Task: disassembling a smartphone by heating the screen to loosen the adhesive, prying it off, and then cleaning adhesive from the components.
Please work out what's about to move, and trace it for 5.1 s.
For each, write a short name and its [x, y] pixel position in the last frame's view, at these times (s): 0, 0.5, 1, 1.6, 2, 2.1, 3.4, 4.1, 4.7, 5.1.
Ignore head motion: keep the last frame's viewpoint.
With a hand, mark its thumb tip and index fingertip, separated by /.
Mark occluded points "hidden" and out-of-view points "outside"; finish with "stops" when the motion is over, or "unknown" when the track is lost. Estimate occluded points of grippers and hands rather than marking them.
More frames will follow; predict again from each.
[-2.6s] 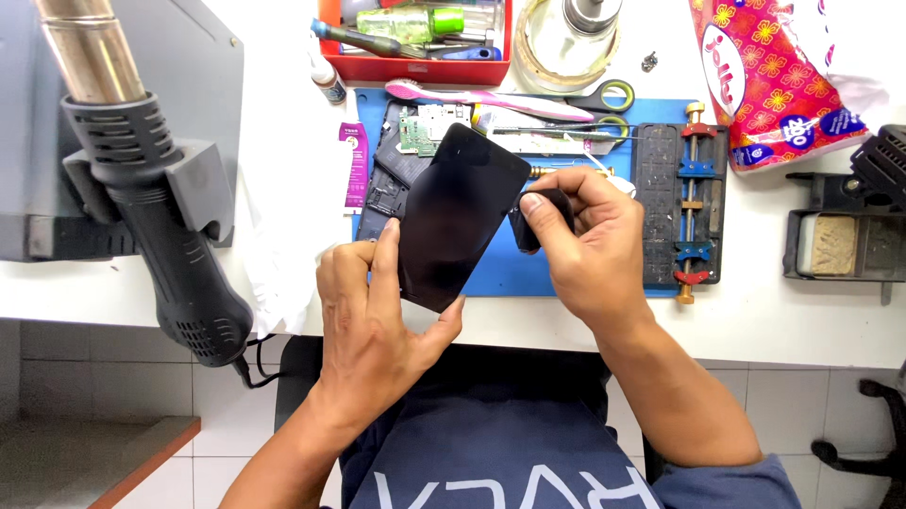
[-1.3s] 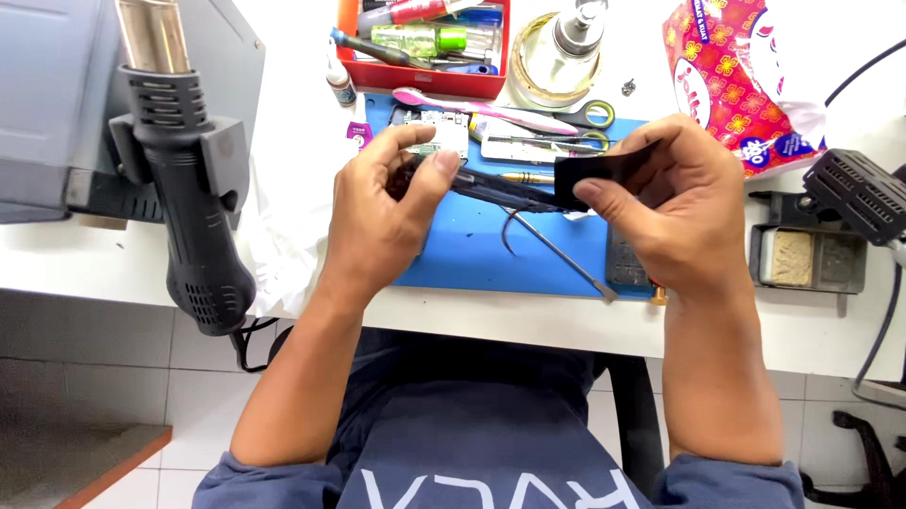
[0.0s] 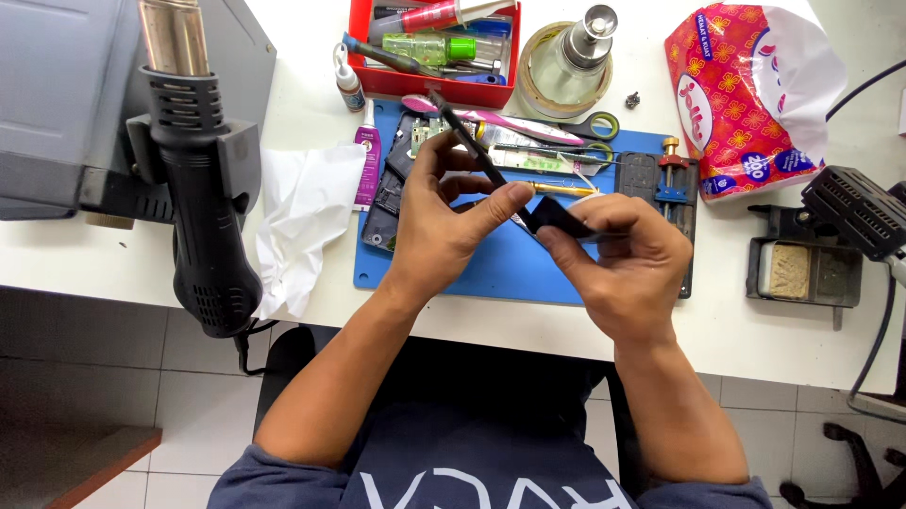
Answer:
black smartphone: [484, 160] [474, 159] [478, 166] [479, 185] [461, 193] [459, 195] [468, 180] [447, 226] [449, 213] [452, 206]
thin black pry card: [565, 221] [558, 225] [557, 234] [575, 282] [556, 290] [560, 285] [574, 274] [561, 289] [566, 300] [576, 292]
left hand: [523, 190]/[475, 141] [517, 194]/[470, 140] [520, 193]/[467, 146] [516, 216]/[465, 148] [515, 247]/[440, 152] [521, 261]/[446, 152] [482, 208]/[450, 144] [524, 273]/[502, 165] [511, 251]/[496, 181] [511, 258]/[480, 157]
right hand: [542, 238]/[586, 237] [524, 229]/[533, 233] [536, 233]/[536, 243] [538, 256]/[539, 252] [527, 258]/[532, 248] [534, 252]/[534, 254] [540, 239]/[541, 243] [535, 266]/[545, 259] [542, 277]/[549, 272] [542, 285]/[551, 267]

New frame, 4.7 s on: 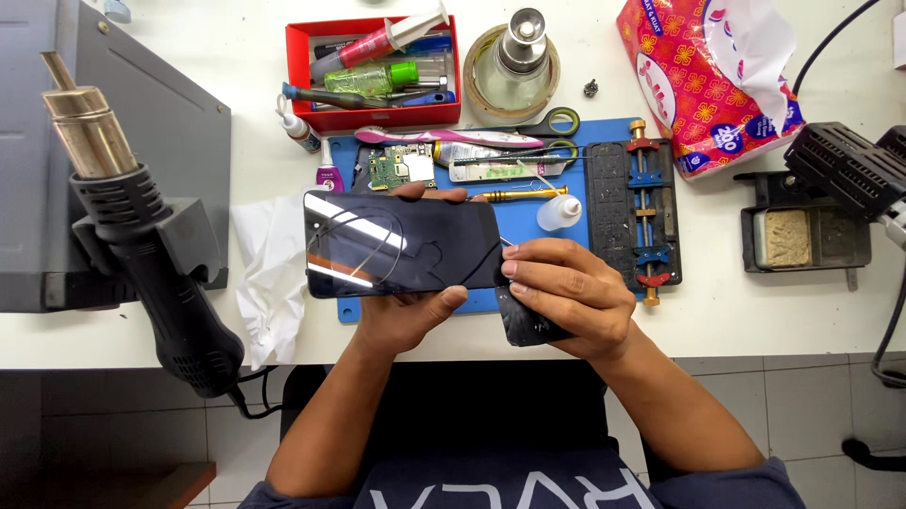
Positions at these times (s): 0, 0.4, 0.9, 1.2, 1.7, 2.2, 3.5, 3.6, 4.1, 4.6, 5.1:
black smartphone: [403, 245] [398, 242] [392, 294] [417, 300] [406, 313] [432, 325] [438, 327] [445, 324] [418, 318] [425, 324] [400, 306]
thin black pry card: [528, 317] [537, 307] [540, 256] [536, 251] [528, 253] [528, 263] [523, 279] [526, 270] [522, 265] [523, 263] [510, 257]
left hand: [472, 272]/[446, 205] [464, 284]/[421, 187] [473, 302]/[385, 228] [489, 299]/[403, 259] [484, 298]/[399, 231] [469, 309]/[405, 259] [434, 322]/[418, 295] [431, 325]/[417, 294] [471, 318]/[408, 304] [435, 316]/[400, 299] [476, 299]/[380, 245]
right hand: [503, 296]/[508, 291] [503, 304]/[509, 286] [511, 263]/[530, 218] [506, 247]/[516, 220] [495, 246]/[503, 222] [500, 251]/[513, 236] [492, 273]/[497, 268] [495, 262]/[500, 257] [487, 258]/[494, 255] [488, 259]/[486, 275] [509, 258]/[498, 278]

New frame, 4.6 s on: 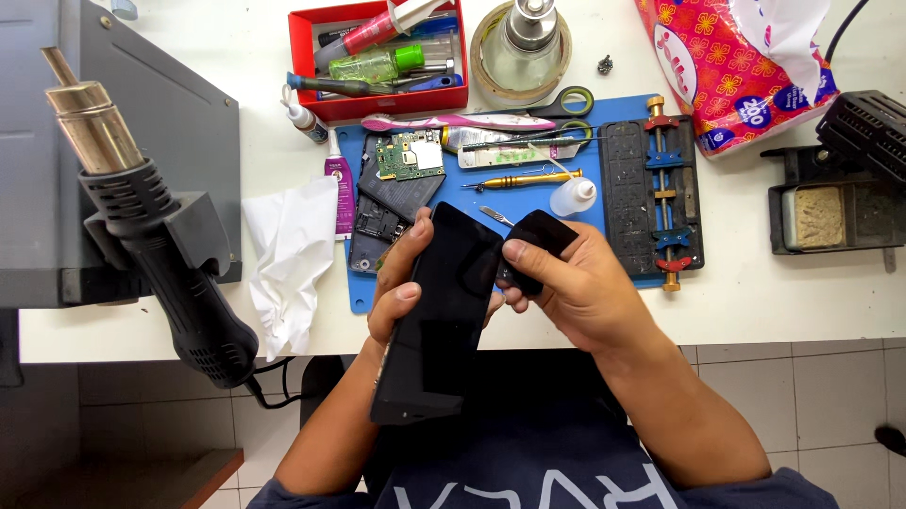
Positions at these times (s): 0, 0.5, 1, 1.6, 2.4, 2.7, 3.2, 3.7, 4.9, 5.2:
black smartphone: [437, 314] [413, 296] [398, 284] [416, 278] [410, 277] [394, 272] [391, 279] [430, 276] [427, 240] [423, 243]
thin black pry card: [538, 250] [524, 245] [516, 235] [507, 219] [510, 219] [502, 217] [507, 230] [555, 257] [521, 225] [513, 212]
small needle-tip squeeze bottle: [572, 197] [572, 197] [572, 197] [544, 236] [548, 239] [595, 210] [567, 203] stops
left hand: [447, 305]/[411, 289] [490, 288]/[390, 234] [471, 281]/[360, 242] [474, 271]/[393, 259] [475, 270]/[391, 251] [460, 260]/[370, 238] [462, 277]/[362, 239] [490, 303]/[405, 230] [457, 259]/[383, 216] [458, 260]/[379, 211]
right hand: [502, 247]/[500, 263] [524, 245]/[513, 265] [561, 211]/[587, 176] [531, 257]/[550, 212] [535, 260]/[553, 218] [578, 228]/[595, 199] [565, 236]/[585, 183] [532, 240]/[519, 220] [504, 227]/[503, 226] [488, 212]/[487, 232]

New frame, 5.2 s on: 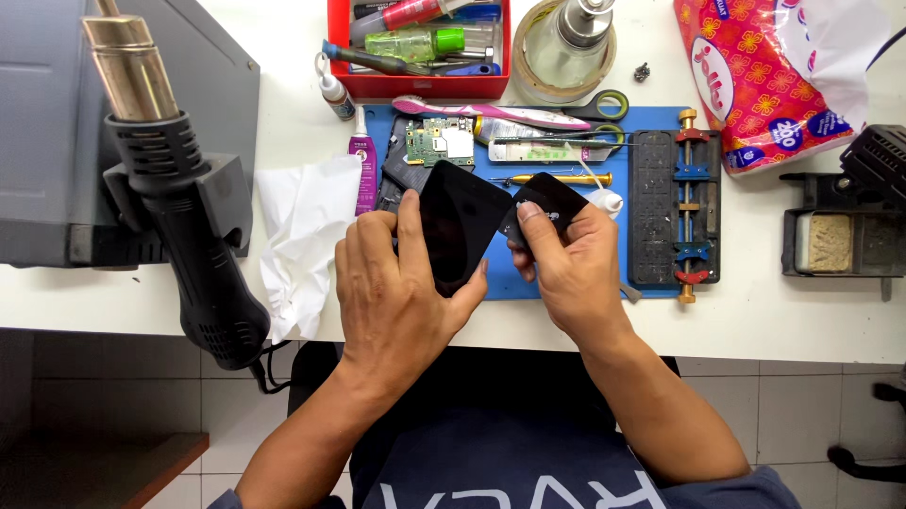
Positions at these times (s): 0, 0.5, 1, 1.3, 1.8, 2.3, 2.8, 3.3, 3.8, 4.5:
black smartphone: [452, 233] [443, 248] [448, 268] [451, 276] [446, 284] [451, 294] [452, 290] [455, 294] [452, 309] [455, 248]
thin black pry card: [544, 211] [526, 214] [525, 227] [523, 231] [512, 230] [507, 226] [499, 220] [496, 223] [497, 249] [565, 256]
left hand: [483, 254]/[412, 196] [472, 268]/[401, 209] [469, 290]/[411, 220] [468, 302]/[416, 226] [465, 314]/[420, 235] [467, 322]/[429, 243] [464, 320]/[429, 240] [460, 331]/[438, 245] [454, 345]/[453, 258] [393, 239]/[475, 218]
right hand: [519, 208]/[515, 228] [510, 206]/[506, 212] [503, 219]/[515, 241] [504, 223]/[508, 237] [494, 230]/[489, 235] [487, 225]/[485, 235] [480, 220]/[483, 231] [482, 229]/[493, 243] [485, 252]/[472, 256] [535, 260]/[537, 255]

